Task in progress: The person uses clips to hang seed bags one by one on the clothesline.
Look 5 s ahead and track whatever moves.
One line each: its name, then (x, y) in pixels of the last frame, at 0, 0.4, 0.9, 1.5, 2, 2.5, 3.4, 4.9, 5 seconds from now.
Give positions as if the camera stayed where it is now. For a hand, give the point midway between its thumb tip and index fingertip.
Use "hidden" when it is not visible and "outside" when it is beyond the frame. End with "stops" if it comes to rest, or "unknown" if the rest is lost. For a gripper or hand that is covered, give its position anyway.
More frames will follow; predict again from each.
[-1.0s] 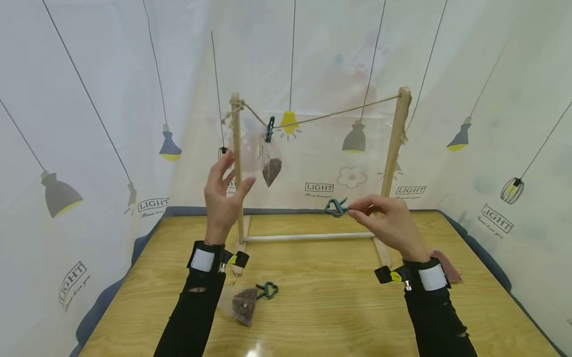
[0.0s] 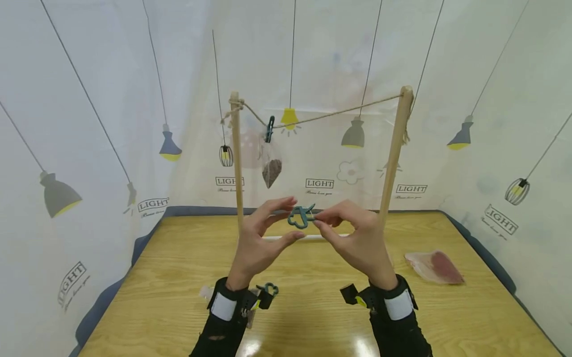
green plastic clip: (302, 216) (301, 218) (303, 214) (304, 217) (318, 212) (320, 211) (322, 211) (340, 200) (342, 195)
clear bag of brown seeds: (249, 315) (249, 315) (249, 315) (249, 315) (249, 315) (249, 315) (237, 304) (250, 275) (254, 271)
left hand: (297, 215) (298, 219) (296, 215) (298, 217) (264, 211) (221, 231) (218, 283) (247, 254) (252, 248)
right hand: (317, 219) (316, 221) (314, 208) (315, 213) (331, 207) (335, 207) (337, 208) (353, 196) (355, 191)

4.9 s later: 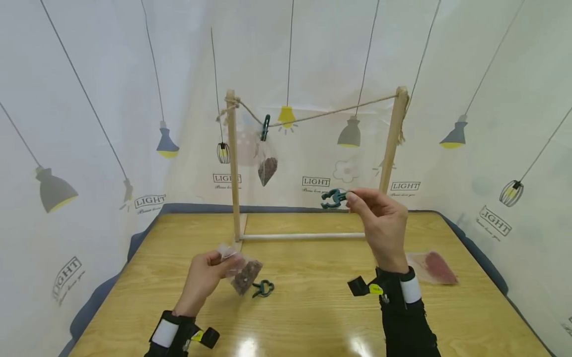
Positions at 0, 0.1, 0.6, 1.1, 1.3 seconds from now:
green plastic clip: (334, 198) (337, 193) (337, 164) (332, 137) (330, 127)
clear bag of brown seeds: (242, 271) (246, 266) (266, 231) (295, 205) (303, 197)
left hand: (243, 251) (247, 245) (268, 214) (293, 191) (304, 179)
right hand: (348, 195) (350, 190) (349, 161) (343, 133) (340, 123)

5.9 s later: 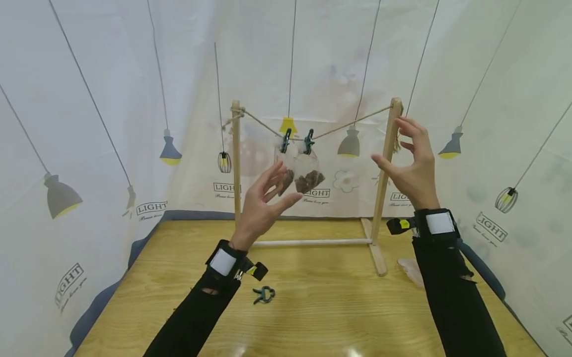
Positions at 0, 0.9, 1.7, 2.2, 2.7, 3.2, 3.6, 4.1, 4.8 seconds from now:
green plastic clip: (264, 295) (264, 295) (264, 295) (264, 295) (266, 291) (271, 281) (274, 261) (286, 232) (303, 218)
left hand: (291, 178) (266, 219) (265, 264) (261, 285) (261, 287) (266, 277) (268, 260) (278, 232) (292, 220)
right hand: (381, 141) (385, 148) (384, 149) (385, 150) (383, 150) (383, 149) (384, 150) (382, 150) (366, 175)

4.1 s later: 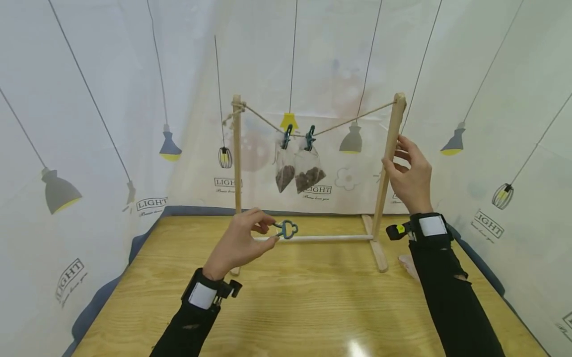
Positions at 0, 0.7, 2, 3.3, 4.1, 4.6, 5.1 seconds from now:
green plastic clip: (286, 230) (302, 217) (312, 216) (295, 212) (286, 212) stops
left hand: (279, 230) (292, 218) (299, 214) (287, 210) (276, 209) stops
right hand: (385, 148) (369, 173) (314, 216) (318, 211) (382, 213) (394, 249) (405, 261)

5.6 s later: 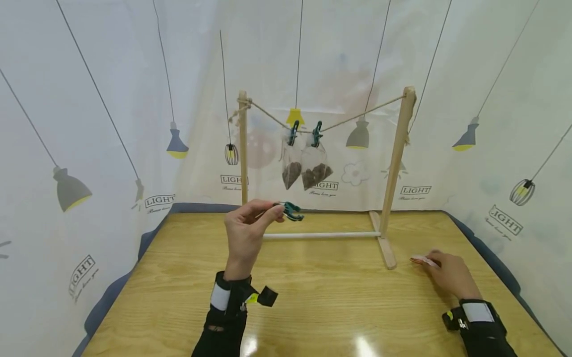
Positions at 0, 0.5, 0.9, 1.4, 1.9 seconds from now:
green plastic clip: (292, 211) (293, 212) (293, 197) (307, 168) (320, 136)
clear bag of red seeds: (427, 264) (420, 260) (406, 251) (394, 228) (386, 209)
left hand: (281, 206) (282, 205) (283, 191) (298, 161) (314, 126)
right hand: (417, 258) (414, 245) (401, 229) (382, 206) (371, 187)

